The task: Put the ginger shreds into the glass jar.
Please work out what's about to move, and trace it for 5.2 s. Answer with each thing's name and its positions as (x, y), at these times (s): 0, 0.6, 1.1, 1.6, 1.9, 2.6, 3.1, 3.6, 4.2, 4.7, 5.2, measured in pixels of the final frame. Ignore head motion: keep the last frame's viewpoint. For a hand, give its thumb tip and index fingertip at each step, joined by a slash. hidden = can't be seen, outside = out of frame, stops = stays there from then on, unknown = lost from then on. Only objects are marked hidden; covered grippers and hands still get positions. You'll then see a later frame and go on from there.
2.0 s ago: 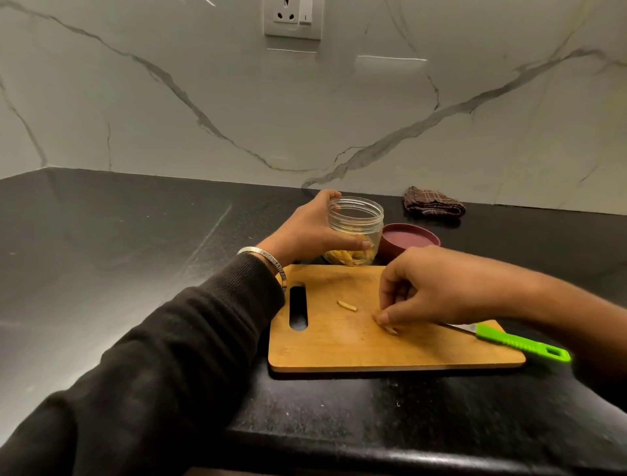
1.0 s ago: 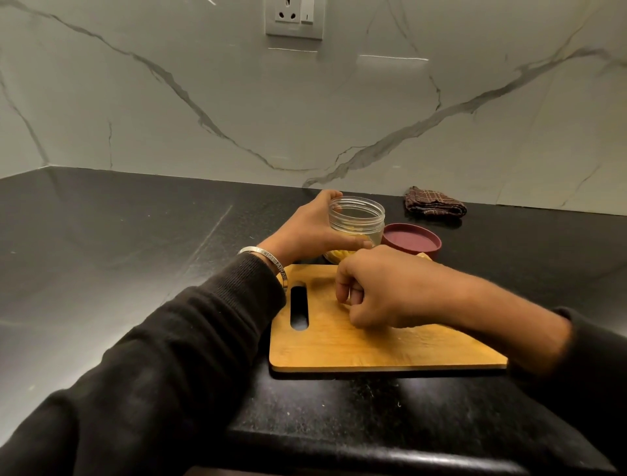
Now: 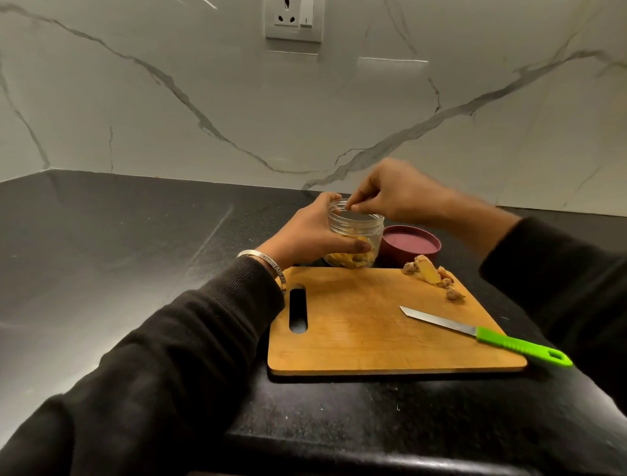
glass jar: (355, 236) (354, 234) (354, 234) (353, 233) (356, 228) (364, 217) (360, 221) (358, 208) (351, 212) stops
maroon jar lid: (409, 243) (409, 243) (413, 234) (412, 167) (398, 170) (408, 168) (406, 189) (413, 171) (408, 198) (409, 194) (414, 197)
left hand: (367, 247)/(345, 199) (365, 247)/(341, 195) (367, 250)/(338, 196) (363, 254)/(338, 207) (367, 247)/(345, 200) (370, 203)/(371, 200) (371, 227)/(357, 185) (344, 180)/(372, 207) (347, 194)/(356, 200) (347, 190)/(355, 196) (350, 193)/(359, 201)
right hand: (354, 204)/(347, 203) (406, 252)/(398, 213) (398, 242)/(402, 199) (413, 154)/(437, 145) (383, 177)/(412, 171) (393, 199)/(392, 152) (375, 194)/(386, 186) (375, 193)/(394, 161) (417, 166)/(391, 186) (390, 195)/(394, 160) (404, 171)/(387, 182)

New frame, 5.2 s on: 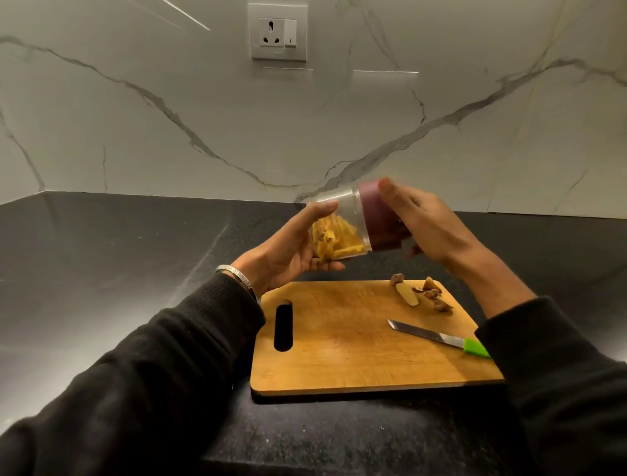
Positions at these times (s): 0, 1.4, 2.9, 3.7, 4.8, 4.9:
glass jar: (337, 226) (349, 219) (351, 229) (347, 226) (351, 229) (351, 229)
maroon jar lid: (380, 215) (375, 174) (362, 186) (358, 182) (362, 186) (362, 186)
left hand: (333, 207)/(344, 215) (334, 193)/(356, 209) (349, 215)/(352, 212) (349, 212)/(347, 207) (349, 215)/(349, 214) (350, 215)/(350, 215)
right hand: (383, 185)/(370, 196) (364, 197)/(379, 169) (357, 193)/(379, 179) (356, 198)/(365, 188) (360, 194)/(375, 191) (360, 194)/(374, 191)

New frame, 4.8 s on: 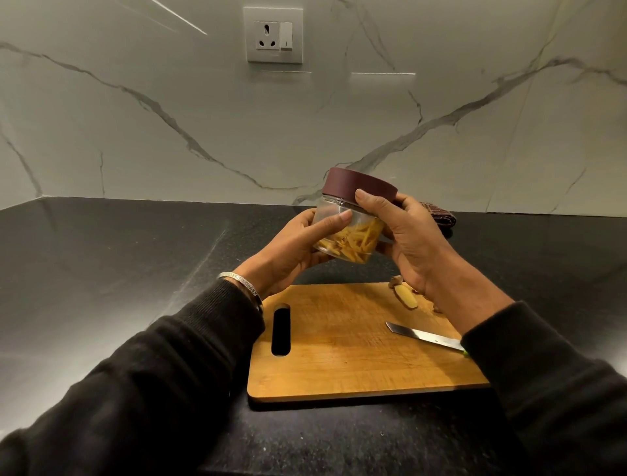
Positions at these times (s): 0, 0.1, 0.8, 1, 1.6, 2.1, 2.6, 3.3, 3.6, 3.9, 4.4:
glass jar: (349, 232) (349, 232) (355, 255) (354, 258) (356, 245) (346, 234) (355, 244) (345, 232) stops
maroon jar lid: (360, 187) (360, 187) (358, 212) (357, 218) (383, 180) (400, 192) (372, 205) (374, 197) (369, 193) stops
left hand: (346, 218)/(347, 216) (347, 217)/(348, 217) (353, 255)/(342, 224) (353, 261)/(340, 227) (357, 251)/(336, 219) (351, 236)/(328, 209) (353, 241)/(338, 213) (351, 227)/(329, 201) (341, 208)/(340, 208) stops
right hand: (357, 196)/(373, 193) (357, 196)/(371, 192) (347, 237)/(371, 201) (346, 244)/(370, 208) (375, 189)/(383, 188) (408, 179)/(413, 153) (375, 208)/(369, 179) (365, 202)/(365, 186) (365, 211)/(362, 182) (374, 182)/(359, 211) (376, 186)/(365, 200)

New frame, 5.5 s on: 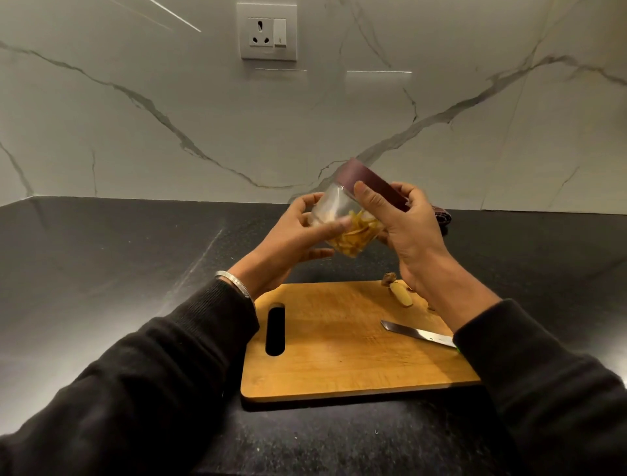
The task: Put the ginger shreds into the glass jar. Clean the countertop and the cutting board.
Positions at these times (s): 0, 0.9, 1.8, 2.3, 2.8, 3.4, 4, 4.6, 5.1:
glass jar: (350, 222) (345, 259) (345, 237) stops
maroon jar lid: (371, 185) (348, 218) (349, 205) stops
wooden cutting board: (365, 338) (365, 338) (365, 338) (365, 338) (365, 338) (377, 348) (388, 393) outside outside
green-handled knife: (424, 335) (424, 335) (424, 335) (424, 335) (424, 335) (454, 349) (484, 388) outside hidden
ginger scraps and peels: (401, 292) (401, 292) (401, 292) (401, 292) (401, 292) (401, 292) (427, 323) outside outside
left hand: (347, 225)/(330, 201) (347, 269)/(338, 237) (325, 238)/(312, 218) (282, 239)/(284, 238) (265, 300)/(243, 330) (270, 342)/(255, 354) (271, 392)/(275, 383) outside outside
right hand: (360, 191)/(382, 185) (334, 243)/(371, 195) (359, 230)/(383, 204) (406, 268)/(416, 248) (478, 347)/(491, 334) (488, 359)/(502, 377) (533, 407)/(538, 412) outside unknown

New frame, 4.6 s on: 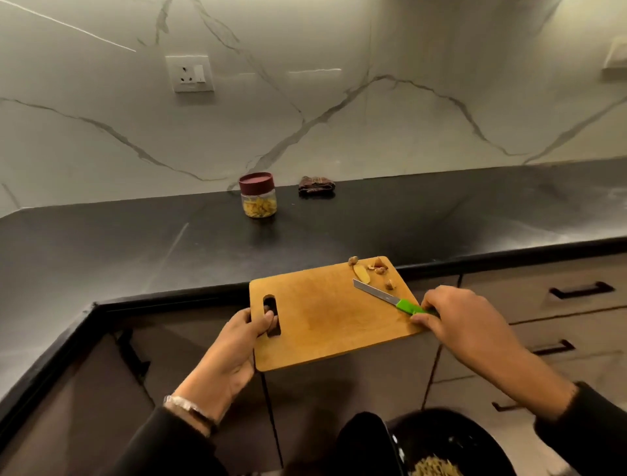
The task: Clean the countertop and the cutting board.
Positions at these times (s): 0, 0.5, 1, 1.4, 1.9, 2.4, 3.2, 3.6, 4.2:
wooden cutting board: (333, 311) (418, 429) (420, 454) (417, 474) (411, 475) (411, 474) (414, 459) (423, 453) (435, 345)
green-handled knife: (396, 301) (496, 432) (482, 467) outside outside outside outside (471, 474) (449, 342)
ginger scraps and peels: (370, 271) (457, 380) (457, 418) (457, 453) hidden hidden hidden hidden hidden
left hand: (271, 313)/(278, 308) (361, 420)/(360, 413) (370, 442)/(376, 436) (377, 454)/(381, 447) (375, 452)/(375, 446) (378, 454)/(378, 445) (377, 437)/(377, 435) (391, 427)/(395, 429) (361, 316)/(384, 322)
right hand: (406, 313)/(418, 312) (516, 449)/(527, 447) outside outside outside outside outside outside (500, 356)/(484, 350)

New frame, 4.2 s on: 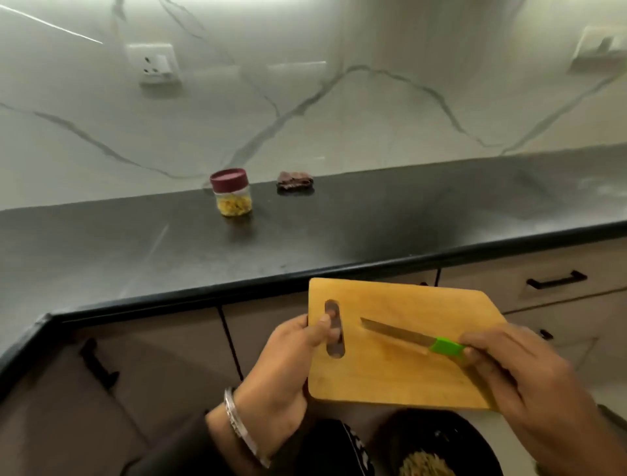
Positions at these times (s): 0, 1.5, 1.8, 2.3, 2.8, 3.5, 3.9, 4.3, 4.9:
wooden cutting board: (407, 343) (219, 247) (221, 249) (221, 254) (226, 258) stops
green-handled knife: (421, 340) (233, 246) (234, 247) (234, 255) (239, 268) (240, 284) (265, 280) stops
left hand: (329, 317)/(353, 322) (158, 245)/(164, 241) (167, 241)/(163, 249) (166, 245)/(166, 242) (199, 244)/(190, 245) (193, 235)/(187, 242) (221, 239)/(215, 247) (285, 185)/(280, 176) (297, 188)/(293, 175)
right hand: (471, 353)/(456, 346) (245, 239)/(247, 240) (247, 240)/(249, 241) (247, 246)/(246, 238) (246, 246)/(243, 246) (247, 252)/(244, 251) (259, 222)/(259, 224) (286, 188)/(287, 179) (302, 195)/(297, 183)

